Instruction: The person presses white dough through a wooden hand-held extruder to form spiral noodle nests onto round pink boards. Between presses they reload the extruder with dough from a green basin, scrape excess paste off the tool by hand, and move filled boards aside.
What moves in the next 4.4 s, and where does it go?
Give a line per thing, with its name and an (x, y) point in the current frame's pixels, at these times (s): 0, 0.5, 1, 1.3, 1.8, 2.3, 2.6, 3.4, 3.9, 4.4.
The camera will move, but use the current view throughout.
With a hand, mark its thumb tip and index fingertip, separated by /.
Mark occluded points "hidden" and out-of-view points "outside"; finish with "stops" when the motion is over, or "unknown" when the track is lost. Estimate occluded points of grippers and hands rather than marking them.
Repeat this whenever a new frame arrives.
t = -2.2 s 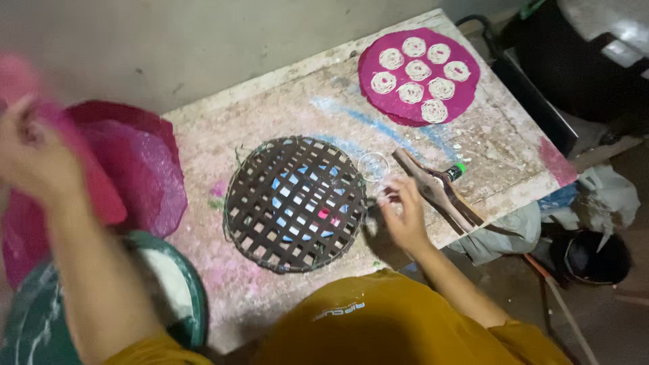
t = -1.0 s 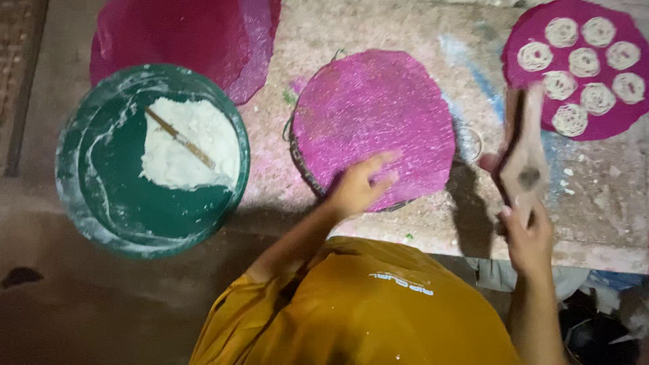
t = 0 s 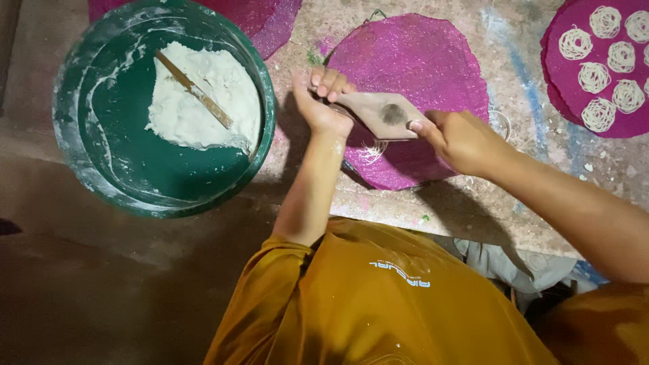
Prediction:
wooden hand-held dough extruder: (386, 115) (395, 107) (400, 102) (435, 85) (425, 149) (394, 177) (392, 181) (424, 143) (379, 262) (354, 144)
left hand: (293, 71)/(314, 88) (302, 63)/(323, 76) (340, 99)/(356, 99) (349, 144)/(352, 110) (427, 192)/(438, 159) (370, 88)/(399, 70) (381, 101)/(402, 89) (398, 175)/(412, 124) (387, 227)/(384, 220) (305, 154)/(321, 155)
right hand: (412, 126)/(424, 135) (421, 116)/(436, 128) (427, 111)/(435, 124) (466, 108)/(442, 136) (434, 169)/(423, 213) (409, 181)/(402, 227) (407, 190)/(386, 224) (445, 187)/(430, 171) (431, 255)/(440, 223) (493, 140)/(501, 125)

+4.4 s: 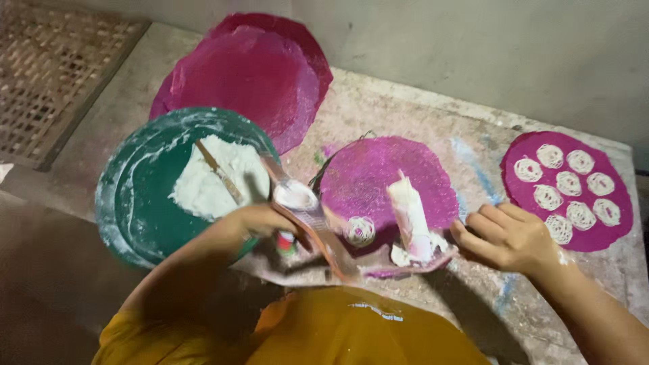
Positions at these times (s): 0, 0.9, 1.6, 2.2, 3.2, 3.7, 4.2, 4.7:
wooden hand-held dough extruder: (340, 228) (358, 213) (362, 226) (272, 228) (125, 230) (124, 211) (99, 216) (95, 215)
flat wooden spatula: (219, 171) (219, 171) (219, 171) (219, 171) (219, 171) (219, 171) (231, 143) hidden
white spiral noodle nest: (359, 231) hidden hidden (356, 229) (277, 208) (116, 226) (92, 228) (86, 225)
left hand: (300, 234)/(314, 237) (354, 247)/(349, 244) (354, 264)/(355, 255) (279, 255)/(279, 252) (147, 231)/(131, 221) (146, 219)/(115, 203) (124, 213)/(77, 202) (122, 209)/(74, 200)
right hand: (451, 236)/(455, 225) (432, 238)/(432, 236) (419, 257)/(413, 230) (373, 227)/(370, 218) (297, 213)/(289, 200) (147, 202)/(134, 193) (219, 154)/(221, 143) (181, 200)/(185, 198)

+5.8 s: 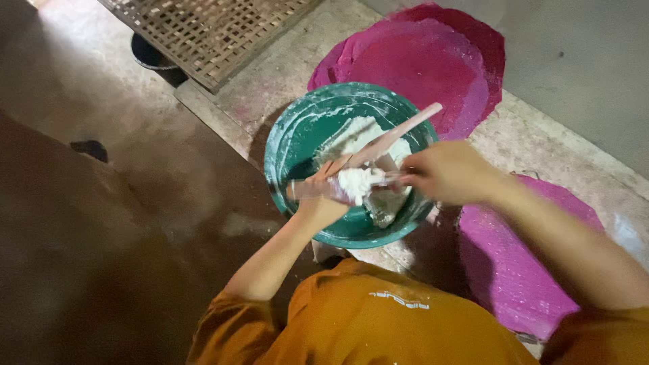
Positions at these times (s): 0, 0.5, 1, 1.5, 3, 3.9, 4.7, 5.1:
wooden hand-held dough extruder: (355, 174) (341, 146) (340, 133) (358, 166) (321, 137) (326, 129) (341, 156) (345, 146)
flat wooden spatula: (387, 180) (353, 142) (372, 171) hidden (363, 155) (389, 125) (414, 144) (387, 138)
left hand: (358, 187)/(354, 160) (347, 161)/(344, 141) (349, 153)/(338, 129) (363, 175)/(353, 136) (335, 153)/(322, 133) (334, 161)/(338, 154) (349, 171)/(334, 126) (361, 160)/(329, 116)
right hand: (403, 188)/(401, 184) (400, 182)/(387, 155) (391, 186)/(381, 165) (401, 189)/(403, 184) (386, 186)/(375, 165) (407, 146)/(400, 122) (441, 157)/(423, 146) (413, 166)/(402, 140)

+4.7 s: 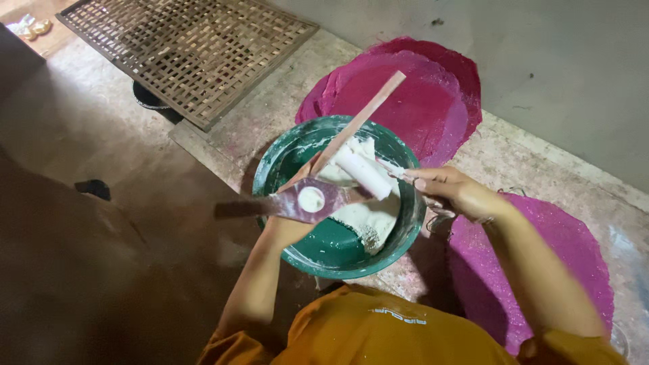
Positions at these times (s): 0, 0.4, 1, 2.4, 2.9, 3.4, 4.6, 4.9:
wooden hand-held dough extruder: (319, 188) (322, 178) (275, 182) (527, 349) (433, 307) (582, 322) (527, 286) (546, 284)
flat wooden spatula: (393, 170) (363, 167) (372, 166) (355, 173) stops
left hand: (329, 202)/(311, 159) (339, 191)/(304, 151) (300, 209)/(301, 209) outside/(538, 356) (452, 331)/(447, 296) (494, 270)/(560, 221) (451, 205)/(464, 215) (466, 208)/(482, 217)
right hand: (419, 182)/(402, 171) (390, 193)/(376, 169) (389, 182)/(389, 155) outside (457, 266)/(455, 223) outside (560, 316)/(551, 347) (576, 317)/(572, 348)

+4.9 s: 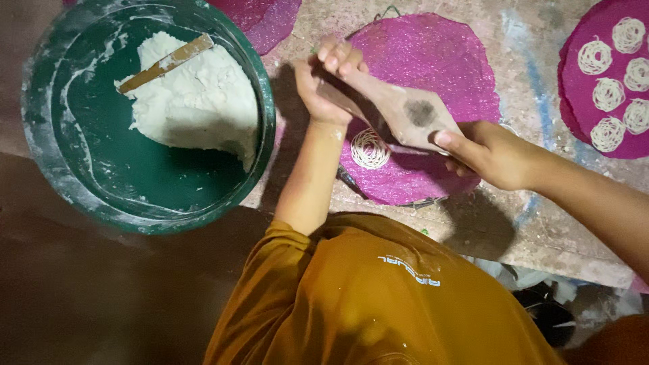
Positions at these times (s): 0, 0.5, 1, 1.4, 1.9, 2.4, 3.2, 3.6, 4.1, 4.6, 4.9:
wooden hand-held dough extruder: (408, 115) (408, 107) (421, 106) (396, 74) (383, 55) (385, 45) (405, 49) (408, 26) (403, 10) (414, 1) outside
left hand: (300, 57)/(322, 61) (352, 93)/(372, 104) (327, 106)/(354, 74) (284, 17)/(311, 26) (274, 8)/(299, 20) outside (336, 60)/(346, 40) outside outside outside outside
right hand: (440, 137)/(447, 163) (438, 128)/(436, 146) (457, 126)/(439, 154) (423, 85)/(432, 128) (404, 71)/(426, 104) (408, 60)/(431, 92) (432, 65)/(433, 100) (433, 39)/(446, 81) (424, 25)/(437, 46) (439, 16)/(449, 39) (443, 13)/(448, 45)

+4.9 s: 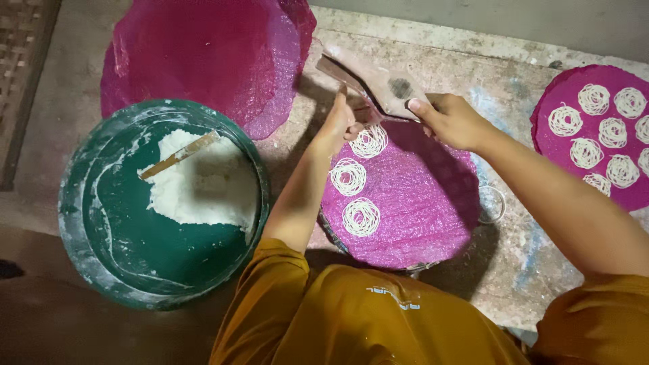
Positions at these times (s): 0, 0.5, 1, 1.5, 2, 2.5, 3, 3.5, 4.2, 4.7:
wooden hand-held dough extruder: (391, 91) (408, 91) (425, 104) (424, 97) (434, 95) (448, 102) (495, 128) (384, 311) outside (164, 242)
left hand: (341, 76)/(359, 87) (347, 117)/(355, 96) (363, 40)/(375, 57) (368, 40)/(372, 61) (392, 27)/(396, 45) (412, 101)/(424, 132) (387, 124)/(397, 84) outside/(476, 333) outside (177, 275)/(188, 266)
right hand: (412, 103)/(422, 124) (431, 104)/(432, 130) (452, 114)/(460, 144) (448, 110)/(458, 129) (465, 108)/(471, 124) (481, 118)/(482, 146) (521, 169)/(491, 185) (425, 331)/(439, 293) outside/(322, 349) (254, 180)/(219, 176)

